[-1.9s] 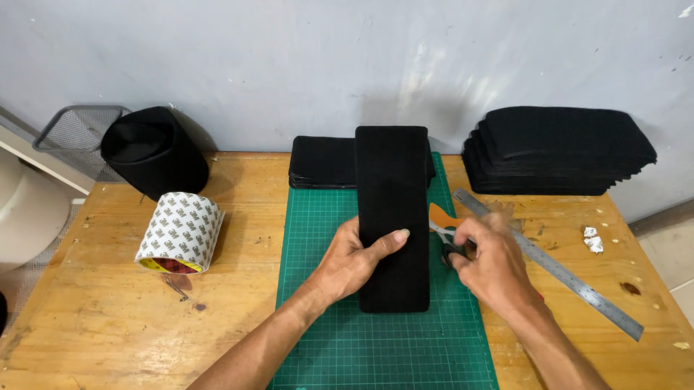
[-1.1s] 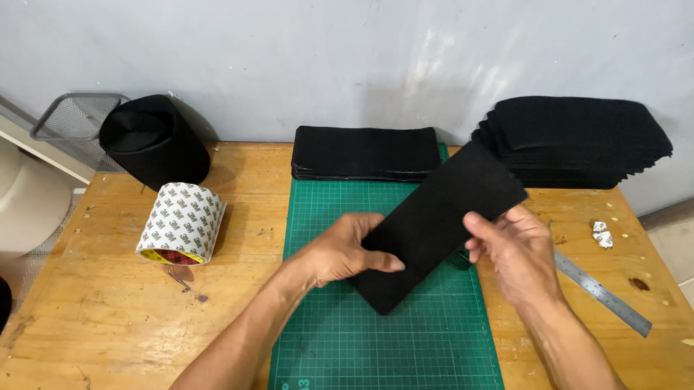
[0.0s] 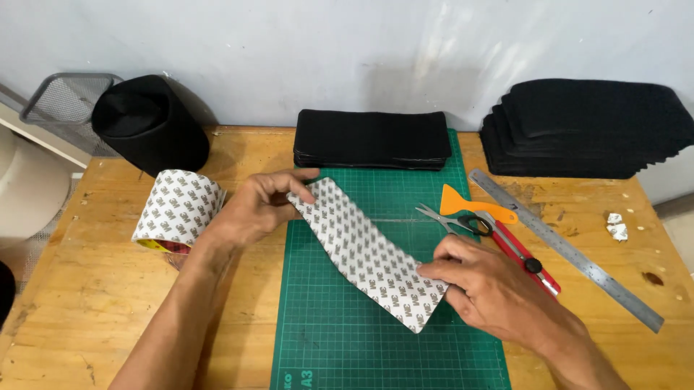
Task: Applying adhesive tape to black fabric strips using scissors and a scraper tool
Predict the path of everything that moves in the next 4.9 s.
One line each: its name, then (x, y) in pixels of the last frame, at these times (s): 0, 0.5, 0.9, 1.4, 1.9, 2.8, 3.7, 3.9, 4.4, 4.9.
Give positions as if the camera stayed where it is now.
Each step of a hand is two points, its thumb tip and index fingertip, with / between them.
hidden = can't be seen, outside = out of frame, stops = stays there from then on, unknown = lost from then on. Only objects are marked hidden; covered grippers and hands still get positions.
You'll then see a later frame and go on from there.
black fabric strip with white 3M tape backing: (367, 255) (369, 289) (369, 280) (373, 276) (356, 282) (373, 273) (369, 270) (372, 269) (362, 263) (371, 269)
orange plastic scraper: (466, 205) (466, 205) (457, 200) (443, 178) (345, 246) (490, 302) (469, 310) (485, 318) (371, 273) (483, 349)
left hand: (302, 216)/(312, 206) (319, 243)/(322, 217) (319, 235)/(320, 207) (336, 241)/(330, 193) (326, 225)/(332, 215) stops
right hand: (452, 288)/(419, 275) (492, 206)/(487, 203) (474, 205)/(472, 197) (462, 197)/(455, 171) (360, 256)/(365, 264) (541, 345)/(515, 327) (516, 348)/(477, 321) (527, 370)/(495, 328) (394, 298)/(390, 313) (531, 389)/(501, 374)

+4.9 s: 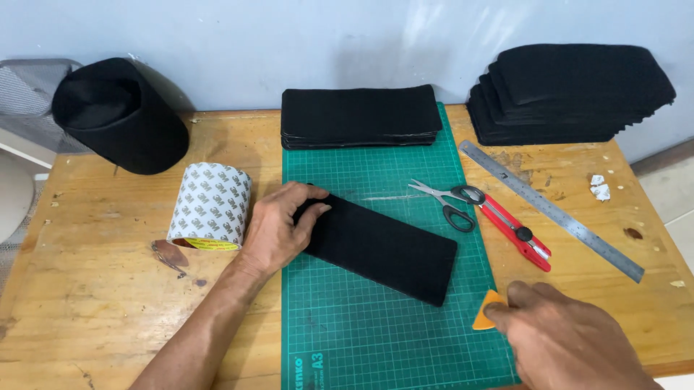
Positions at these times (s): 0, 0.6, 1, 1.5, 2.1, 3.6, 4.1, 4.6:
black fabric strip with white 3M tape backing: (374, 246) (370, 244) (375, 248) (380, 255) (398, 249) (351, 284) (357, 278) (354, 276)
orange plastic scraper: (491, 311) (413, 280) (479, 299) (454, 236) (464, 255) (361, 254) (454, 290) (364, 263)
left hand: (325, 204)/(326, 193) (322, 204)/(325, 193) (324, 204)/(325, 194) (318, 204)/(317, 172) (351, 253)/(343, 218) (340, 242)/(312, 183) (337, 239)/(321, 192) (339, 237)/(325, 201)
right hand: (534, 343)/(505, 332) (449, 297)/(418, 293) (493, 312)/(486, 304) (440, 259)/(443, 255) (449, 266)/(446, 268) (387, 265)/(374, 268) (498, 310)/(466, 307) (393, 268)/(375, 275)

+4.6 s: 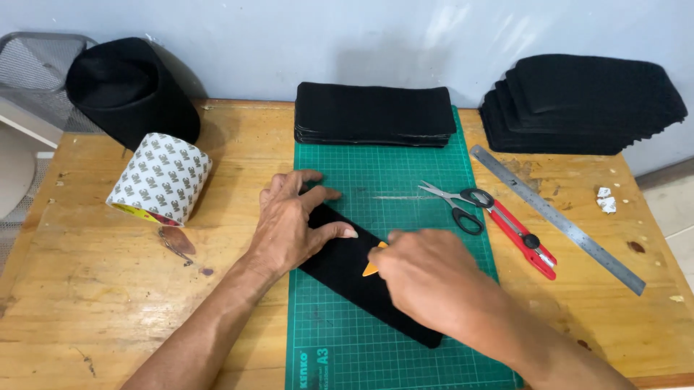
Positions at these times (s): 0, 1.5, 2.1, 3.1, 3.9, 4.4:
black fabric strip with white 3M tape backing: (364, 272) (374, 271) (371, 264) (369, 259) (378, 267) (388, 266)
orange plastic scraper: (376, 260) (484, 328) (384, 301) (361, 289) (478, 275) (502, 252)
left hand: (352, 233)/(339, 196) (355, 232)/(341, 195) (353, 229)/(338, 194) (352, 227)/(342, 199) (357, 240)/(350, 209) (342, 209)/(344, 186)
right hand: (406, 266)/(386, 272) (528, 356)/(498, 344) (413, 320)/(392, 315) (380, 308)/(358, 285) (453, 299)/(473, 261) (481, 275)/(488, 274)

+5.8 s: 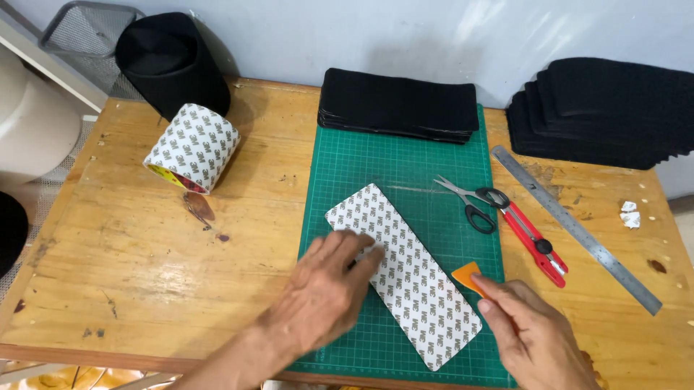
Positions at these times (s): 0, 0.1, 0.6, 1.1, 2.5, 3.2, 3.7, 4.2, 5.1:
black fabric strip with white 3M tape backing: (403, 275) (401, 276) (398, 281) (398, 282) (389, 271) (397, 269) (396, 289) (398, 284) (394, 277)
orange plastic scraper: (472, 280) (476, 272) (411, 251) (384, 192) (383, 257) (386, 273) (365, 210) (398, 219) (412, 225)
left hand: (346, 268)/(379, 254) (399, 330)/(392, 289) (408, 362)/(397, 313) (402, 354)/(396, 308) (397, 354)/(397, 300) (396, 361)/(399, 303) (403, 359)/(398, 309) (406, 357)/(395, 312) (415, 381)/(408, 333)
right hand: (483, 305)/(473, 276) (490, 296)/(482, 274) (417, 275)/(412, 251) (390, 203)/(388, 194) (389, 285)/(386, 267) (400, 316)/(387, 276) (374, 226)/(371, 231) (403, 240)/(397, 235) (417, 245)/(408, 228)

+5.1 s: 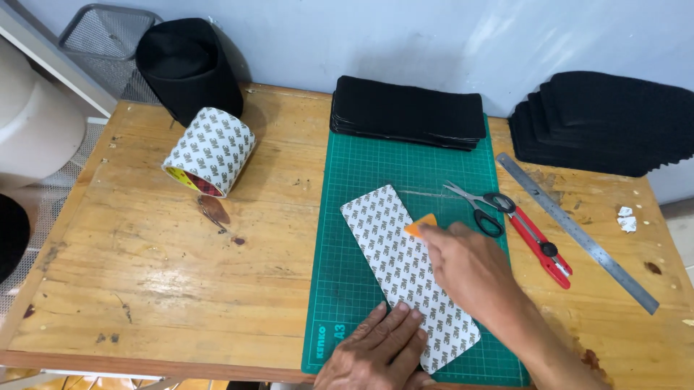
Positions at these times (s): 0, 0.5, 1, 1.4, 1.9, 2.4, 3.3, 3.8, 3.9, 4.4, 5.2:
orange plastic scraper: (424, 227) (409, 246) (395, 257) (396, 283) (393, 275) (389, 230) (427, 273) (375, 191) (371, 182) (437, 289) (438, 272)
left hand: (435, 379)/(425, 333) (430, 386)/(424, 333) (424, 377)/(427, 332) (426, 377)/(429, 332) (425, 382)/(427, 332) (419, 359)/(425, 333) (420, 350)/(427, 332) (424, 343)/(426, 332) stops
right hand: (429, 247)/(419, 231) (417, 268)/(406, 256) (405, 284)/(394, 256) (405, 318)/(396, 288) (405, 305)/(394, 281) (400, 247)/(396, 249) (443, 308)/(422, 275) (378, 202)/(370, 196) (373, 190)/(370, 183) (450, 316)/(432, 285) (447, 299)/(434, 272)

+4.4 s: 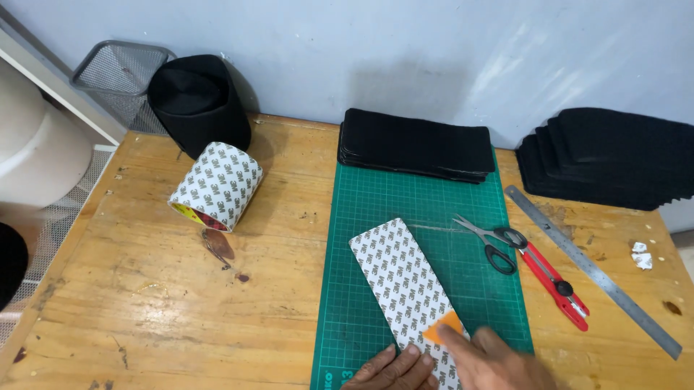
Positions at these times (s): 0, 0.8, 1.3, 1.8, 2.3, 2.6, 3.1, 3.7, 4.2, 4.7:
black fabric strip with white 3M tape backing: (415, 310) (411, 313) (417, 313) (427, 328) (386, 301) (404, 334) (390, 322) stops
orange plastic scraper: (446, 330) (447, 313) (387, 215) (508, 310) (538, 343) (534, 339) (429, 329) (377, 252) (364, 226) (424, 321)
left hand: outside/(439, 373) (433, 388)/(437, 380) (428, 380)/(431, 365) (389, 335)/(411, 311) (381, 360)/(361, 332) outside/(437, 376) outside outside/(440, 387) outside outside/(446, 389)
right hand: (461, 361)/(441, 326) (457, 343)/(443, 312) (394, 225)/(382, 218) (518, 334)/(507, 298) (542, 364)/(542, 337) (534, 362)/(539, 332) (446, 371)/(425, 333) (385, 273)/(371, 250) (377, 229)/(360, 226) (433, 353)/(418, 319)

